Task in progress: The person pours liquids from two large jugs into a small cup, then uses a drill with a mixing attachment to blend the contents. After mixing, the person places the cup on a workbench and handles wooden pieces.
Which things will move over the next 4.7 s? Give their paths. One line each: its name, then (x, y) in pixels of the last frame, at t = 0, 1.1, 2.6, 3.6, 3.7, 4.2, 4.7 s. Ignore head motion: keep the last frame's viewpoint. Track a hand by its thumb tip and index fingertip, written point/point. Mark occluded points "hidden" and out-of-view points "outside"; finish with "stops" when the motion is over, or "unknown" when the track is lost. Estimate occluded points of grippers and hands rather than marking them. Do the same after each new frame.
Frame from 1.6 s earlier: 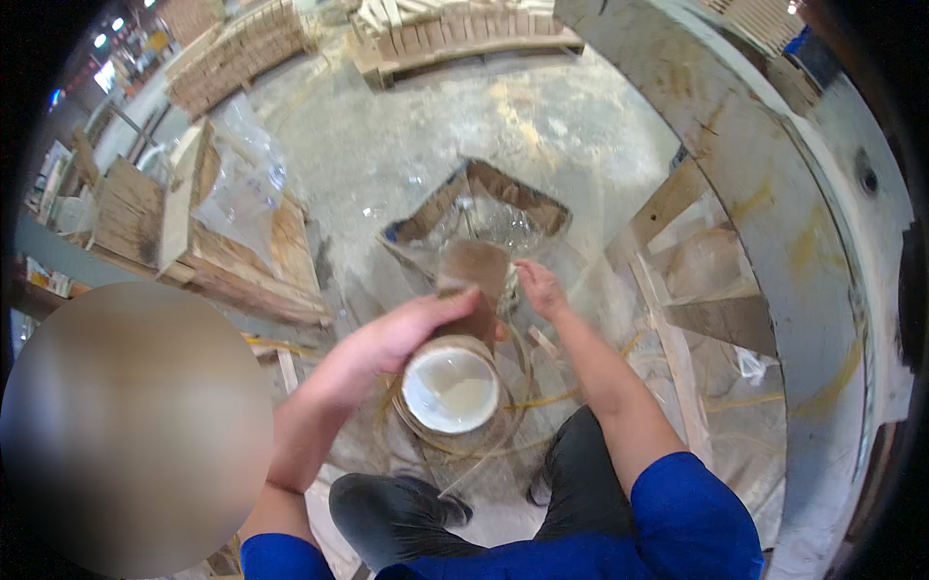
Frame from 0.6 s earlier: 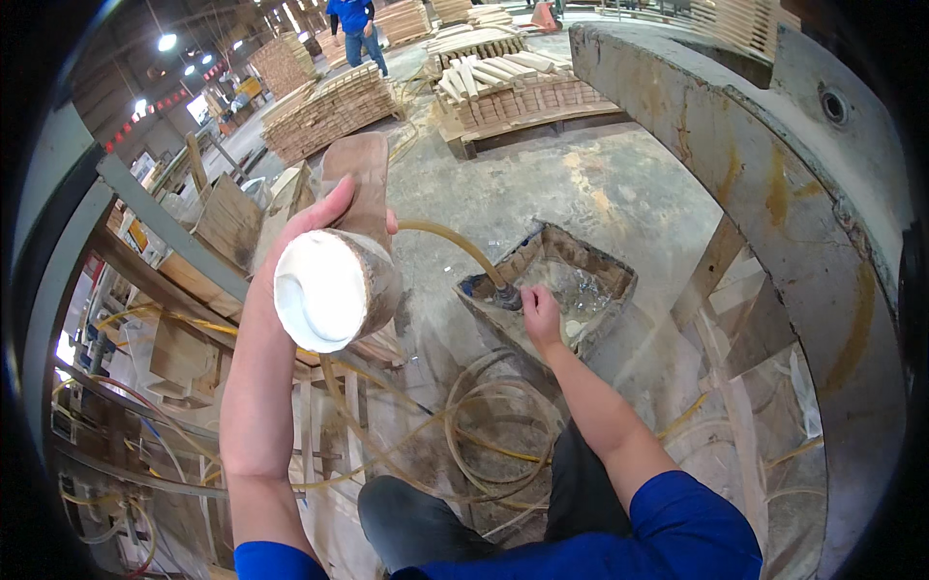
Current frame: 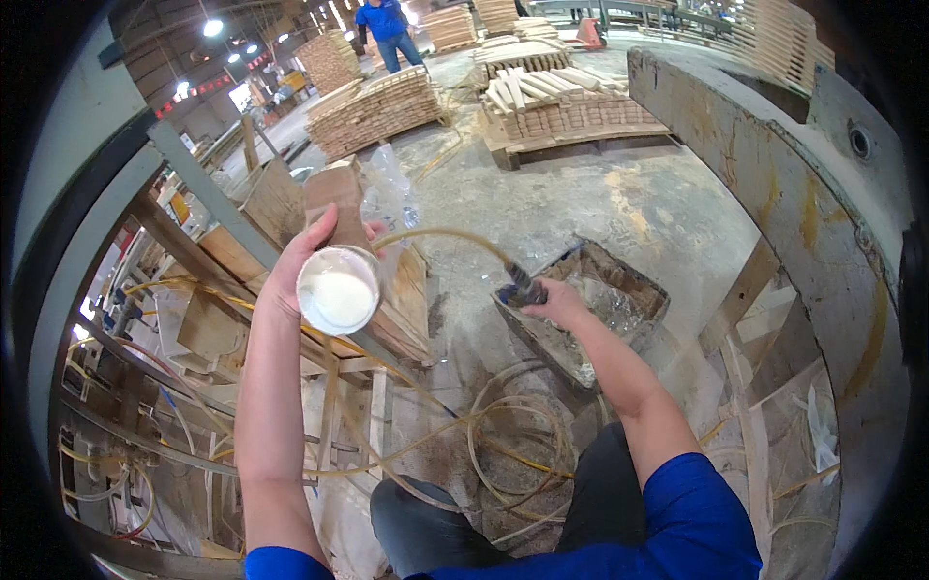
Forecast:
small mixing cup with flat brown handle: (341, 286) (413, 382) (443, 256) (334, 147) (387, 158) (455, 375) (496, 414)
pneumatic drill with mixing attachment: (531, 293) (596, 272) (514, 299) (436, 319) (462, 325) (614, 301) (622, 297)
left hand: (329, 205)/(366, 225) (387, 326)/(425, 335) (401, 172)/(458, 189) (259, 167)/(298, 146) (305, 158)/(347, 145) (406, 355)/(437, 353) (453, 393)/(479, 394)
right hand: (526, 310)/(530, 283) (591, 266)/(587, 258) (508, 288)/(496, 274) (429, 340)/(441, 290) (447, 335)/(456, 308) (626, 264)/(608, 281) (668, 262)/(609, 264)

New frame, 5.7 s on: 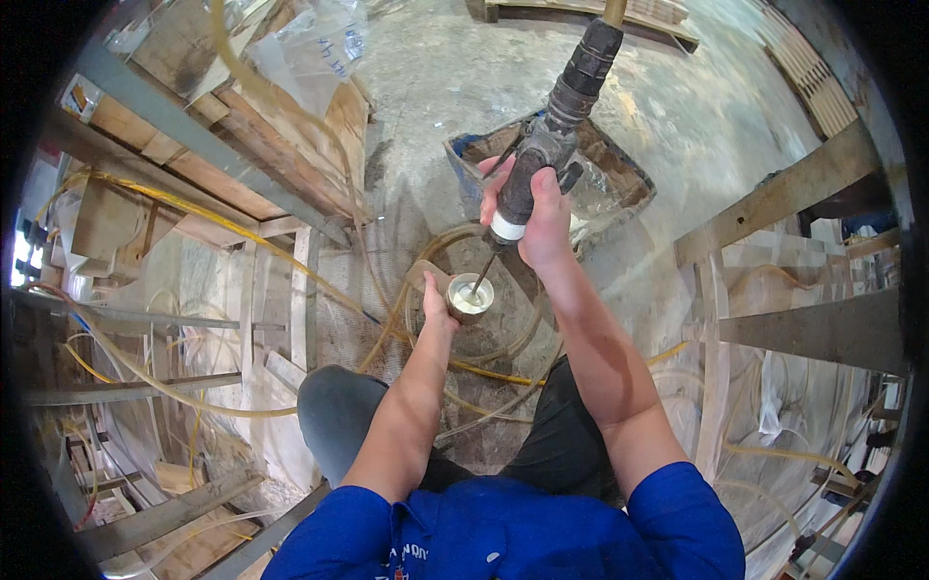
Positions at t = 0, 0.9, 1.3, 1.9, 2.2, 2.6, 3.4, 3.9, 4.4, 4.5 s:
pneumatic drill with mixing attachment: (518, 200) (519, 205) (547, 196) (555, 191) (552, 189) (553, 189) stops
left hand: (425, 271)/(462, 275) (442, 270)/(471, 278) (450, 265)/(477, 275) (443, 265)/(472, 275) (436, 264)/(468, 273) stops
right hand: (553, 161)/(493, 167) (553, 153)/(495, 175) (582, 147)/(526, 170) (592, 143)/(535, 167) (589, 140)/(531, 165) (596, 145)/(534, 167) (591, 139)/(534, 163) (599, 142)/(542, 164) stops

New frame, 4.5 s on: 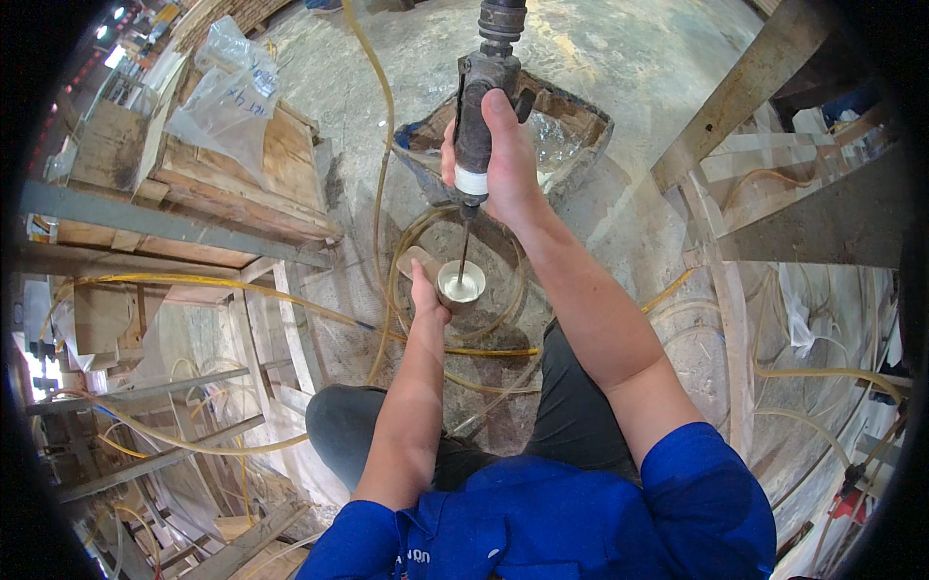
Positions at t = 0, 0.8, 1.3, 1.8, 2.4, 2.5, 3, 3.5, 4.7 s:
small mixing cup with flat brown handle: (460, 286) (461, 283) (458, 283) (451, 278) (444, 276) (444, 276) (444, 276) (453, 281) (460, 285)
pneumatic drill with mixing attachment: (473, 152) (474, 154) (474, 155) (473, 158) (468, 161) (469, 161) (491, 144) stops
left hand: (413, 258)/(440, 259) (414, 257)/(442, 260) (409, 258)/(439, 259) (397, 260)/(429, 259) (384, 265)/(411, 261) (384, 265)/(412, 262) (387, 258)/(418, 254) (397, 259)/(431, 258) (413, 256)/(438, 258)
right hand: (495, 88)/(449, 135) (500, 91)/(452, 135) (505, 93)/(451, 134) (504, 99)/(451, 137) (498, 105)/(447, 139) (498, 105)/(449, 137) (526, 92)/(477, 124) (528, 87)/(474, 125) (517, 87)/(472, 129)

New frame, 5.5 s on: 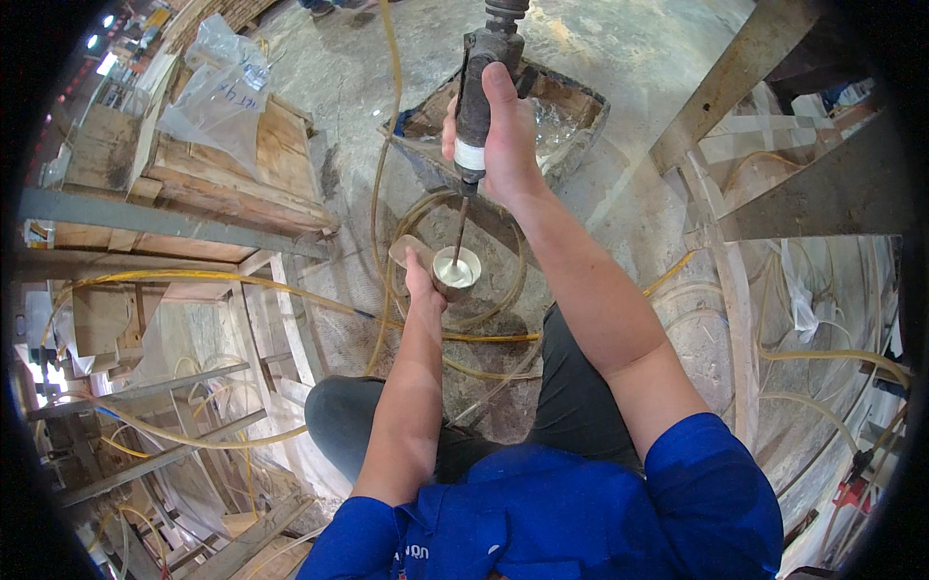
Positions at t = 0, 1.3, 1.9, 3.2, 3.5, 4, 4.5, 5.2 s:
left hand: (406, 244)/(431, 247) (402, 248)/(426, 250) (412, 243)/(440, 243) (412, 241)/(437, 240) (411, 241)/(439, 240) (419, 238)/(447, 236) stops
right hand: (500, 65)/(453, 110) (497, 68)/(451, 110) (500, 70)/(455, 108) (504, 78)/(457, 120) (509, 73)/(458, 115) (528, 72)/(475, 110) (520, 69)/(471, 108) (518, 69)/(474, 114)

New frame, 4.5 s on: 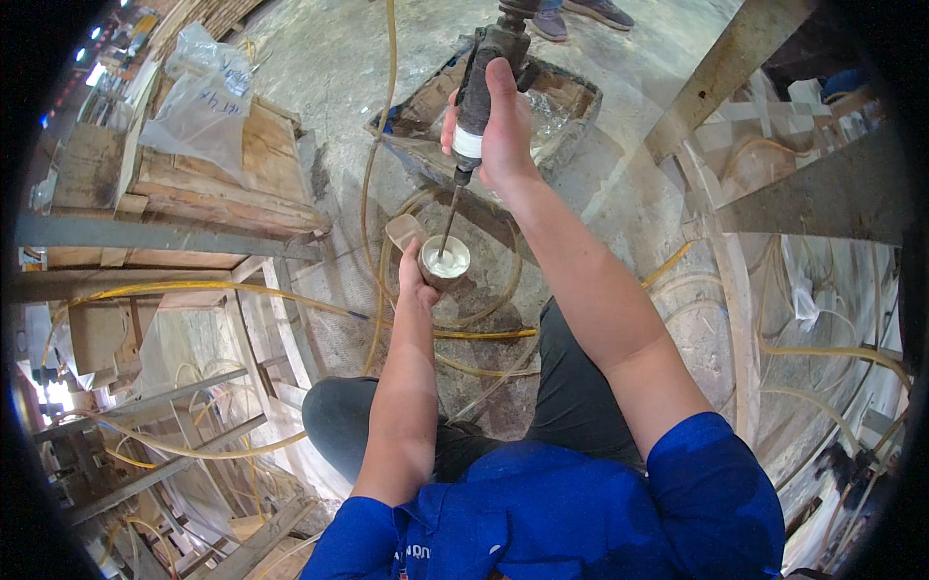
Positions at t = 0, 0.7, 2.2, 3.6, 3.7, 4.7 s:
pneumatic drill with mixing attachment: (473, 116) (473, 117) (470, 118) (461, 130) stops
right hand: (506, 61)/(456, 103) (503, 61)/(460, 109) (494, 64)/(454, 107) (488, 63)/(438, 110) (490, 63)/(439, 109) (498, 66)/(445, 107)

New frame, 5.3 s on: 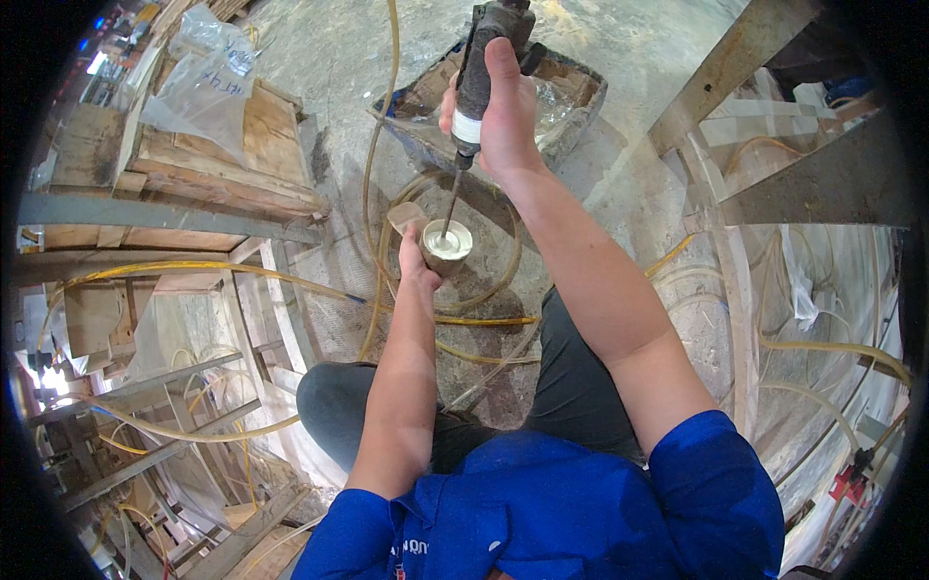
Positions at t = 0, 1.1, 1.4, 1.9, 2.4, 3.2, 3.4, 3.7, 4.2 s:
pneumatic drill with mixing attachment: (472, 101) (492, 94) (480, 97) (476, 99) (488, 91) (488, 93) (492, 89) (493, 89) (486, 94)
right hand: (507, 43)/(460, 87) (530, 41)/(476, 77) (521, 39)/(461, 79) (522, 43)/(460, 82) (531, 38)/(474, 77) (528, 41)/(470, 76) (537, 39)/(477, 72) (536, 38)/(478, 74) (528, 41)/(469, 79)

